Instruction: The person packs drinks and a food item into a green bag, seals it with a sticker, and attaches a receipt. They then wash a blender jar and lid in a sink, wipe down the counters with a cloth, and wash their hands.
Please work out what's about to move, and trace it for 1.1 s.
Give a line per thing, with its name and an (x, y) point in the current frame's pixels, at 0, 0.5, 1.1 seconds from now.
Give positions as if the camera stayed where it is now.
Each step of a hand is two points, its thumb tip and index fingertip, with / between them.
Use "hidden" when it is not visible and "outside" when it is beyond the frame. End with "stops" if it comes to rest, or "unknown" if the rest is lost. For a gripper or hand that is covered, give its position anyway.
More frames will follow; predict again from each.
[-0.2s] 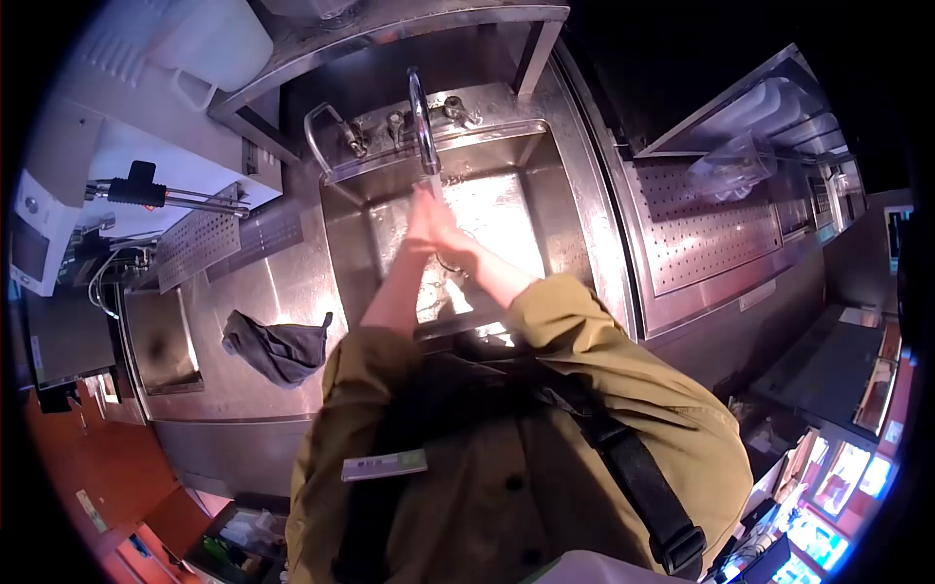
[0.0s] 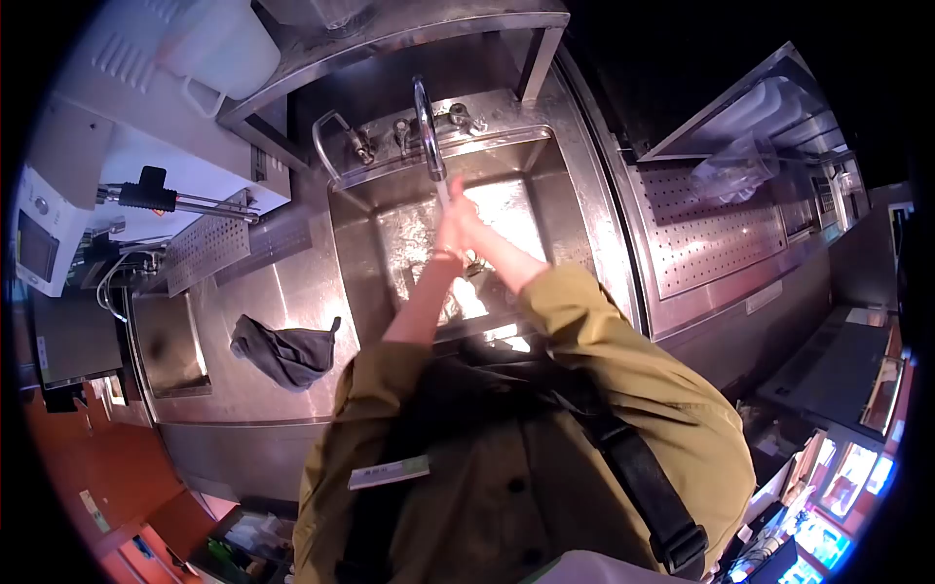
metal faucet handle: (466, 120) (465, 122) (447, 170)
left hand: (443, 203)/(467, 200) (470, 247)/(461, 230) (495, 261)/(491, 252)
right hand: (456, 183)/(448, 193) (464, 151)/(473, 128) (476, 191)/(459, 202)

